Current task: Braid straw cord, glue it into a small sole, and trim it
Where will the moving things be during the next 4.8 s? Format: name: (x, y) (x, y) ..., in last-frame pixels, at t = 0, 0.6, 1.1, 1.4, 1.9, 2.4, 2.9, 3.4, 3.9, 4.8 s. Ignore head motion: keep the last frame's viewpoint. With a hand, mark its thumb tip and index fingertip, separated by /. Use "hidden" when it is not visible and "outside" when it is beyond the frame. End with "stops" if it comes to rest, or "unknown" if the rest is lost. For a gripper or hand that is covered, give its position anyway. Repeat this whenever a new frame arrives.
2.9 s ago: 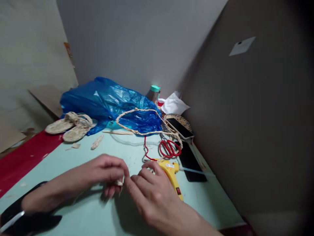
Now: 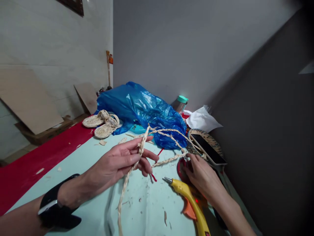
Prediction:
braided straw cord: (150, 131) (147, 135) (154, 139) (158, 142) (156, 145) (155, 148) (156, 147) (157, 147) (158, 154) (166, 162)
red-handled scissors: (183, 165) (200, 165) (188, 172) (177, 179) (175, 181) (174, 181) (173, 180) (184, 176) (178, 159) (187, 148)
left hand: (144, 153)/(152, 139) (143, 153)/(147, 156) (149, 162)/(151, 164) (157, 171)/(160, 173) (155, 177)/(156, 183) (152, 177)/(153, 181) (154, 172)/(157, 167) (153, 168)/(159, 172) (155, 173)/(160, 150) (154, 182)/(159, 190)
right hand: (187, 166)/(186, 161) (202, 168)/(203, 162) unknown

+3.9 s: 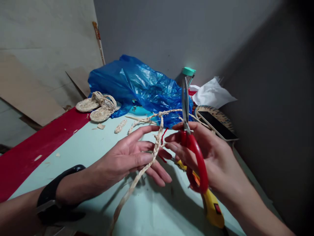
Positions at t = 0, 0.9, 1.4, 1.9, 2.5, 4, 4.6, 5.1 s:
braided straw cord: (160, 131) (170, 140) (174, 127) (162, 109) (151, 111) (147, 113) (145, 120) (147, 130)
red-handled scissors: (187, 134) (196, 123) (206, 122) (192, 144) (178, 151) (165, 167) (174, 191) (183, 205)
left hand: (158, 153)/(163, 128) (157, 162)/(163, 170) (151, 148)/(155, 152) (141, 135)/(146, 135) (136, 136)/(141, 138) (144, 141)/(147, 146) (157, 181)/(160, 195) (155, 221)/outside
right hand: (168, 144)/(176, 133) (180, 129)/(195, 118) (190, 124)/(201, 116) (179, 145)/(185, 132) (169, 156)/(172, 145) (155, 178)/(159, 161) (181, 198)/(167, 183) unknown

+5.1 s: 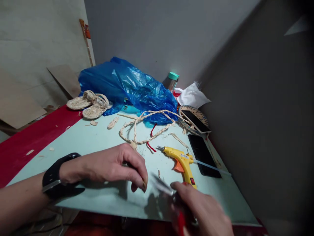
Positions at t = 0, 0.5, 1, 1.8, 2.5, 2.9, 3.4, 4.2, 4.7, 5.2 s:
braided straw cord: (138, 121) (144, 129) (144, 139) (143, 137) (139, 147) (143, 151) (134, 145) (147, 144) (142, 136) (156, 127)
red-handled scissors: (164, 170) (172, 175) (170, 175) (152, 189) (174, 177) (170, 181) (162, 199) (158, 198) (158, 156) (172, 153)
left hand: (144, 186)/(149, 196) (152, 178)/(158, 184) (122, 161)/(124, 168) (136, 210)/(129, 206) (138, 208)/(139, 188) (143, 206)/(145, 200) (128, 187)/(133, 185) (127, 195)/(134, 202) (132, 168)/(135, 179) (142, 162)/(144, 171)

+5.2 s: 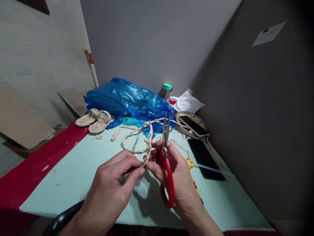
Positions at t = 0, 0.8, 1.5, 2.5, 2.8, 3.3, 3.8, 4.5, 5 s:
braided straw cord: (151, 134) (148, 124) (146, 122) (145, 125) (146, 123) (144, 123) (141, 124) (140, 124) (142, 123)
red-handled scissors: (165, 156) (161, 149) (165, 142) (165, 146) (171, 141) (166, 145) (164, 147) (166, 146) (168, 143)
left hand: (141, 167)/(143, 175) (151, 143)/(151, 146) (144, 142)/(150, 143) (145, 143)/(142, 152) (146, 140)/(146, 139) (145, 140)/(143, 137) (145, 142)/(146, 139) (144, 141)/(143, 143) (144, 141)/(143, 147)
right hand: (143, 167)/(154, 148) (144, 152)/(153, 138) (167, 148)/(161, 136) (170, 147)/(164, 137) (172, 143)/(167, 138) (171, 148)/(162, 138) (169, 147)/(163, 139) (172, 144)/(166, 138) (173, 141)/(166, 134)

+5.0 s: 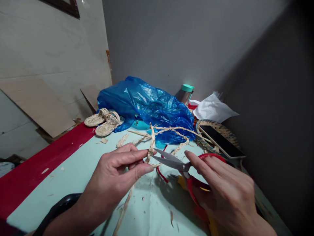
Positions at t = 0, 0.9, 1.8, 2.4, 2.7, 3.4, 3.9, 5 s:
braided straw cord: (153, 136) (157, 137) (159, 139) (162, 137) (163, 138) (168, 138) (170, 141) (162, 139)
red-handled scissors: (187, 170) (189, 165) (185, 170) (185, 167) (185, 169) (190, 168) (192, 163) (191, 167)
left hand: (153, 164)/(152, 171) (153, 164)/(158, 164) (154, 166)/(157, 173) (154, 165)/(154, 150) (155, 165)/(156, 150) (154, 168)/(152, 155) (158, 169)/(160, 155) (147, 153)/(148, 153)
right hand: (195, 167)/(186, 156) (197, 167)/(187, 158) (192, 171)/(184, 160) (191, 172)/(184, 158) (193, 172)/(185, 160) (197, 170)/(189, 156) (199, 164)/(191, 156) (189, 168)/(185, 162)

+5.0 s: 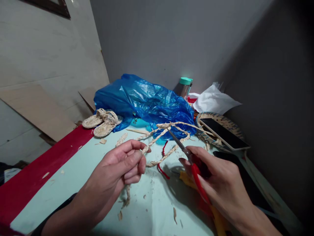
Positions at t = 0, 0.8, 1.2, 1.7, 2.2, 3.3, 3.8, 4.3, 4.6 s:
braided straw cord: (159, 136) (153, 135) (150, 135) (152, 135) (152, 136) (174, 140) (178, 145) (168, 144) (169, 145)
red-handled scissors: (192, 163) (179, 173) (177, 169) (180, 169) (181, 171) (197, 156) (202, 152) (191, 158) (187, 159)
left hand: (144, 151)/(145, 151) (153, 166)/(153, 166) (156, 163)/(158, 166) (155, 161)/(164, 164) (156, 164)/(167, 173) (160, 168)/(154, 175) (172, 185)/(170, 188) (168, 189)/(158, 194) (170, 194)/(168, 208)
right hand: (190, 164)/(185, 158) (187, 177)/(177, 165) (186, 172)/(177, 158) (190, 177)/(178, 159) (189, 170)/(181, 158) (179, 160)/(181, 156) (183, 166)/(185, 149) (173, 173)/(177, 157) (172, 171)/(176, 161)

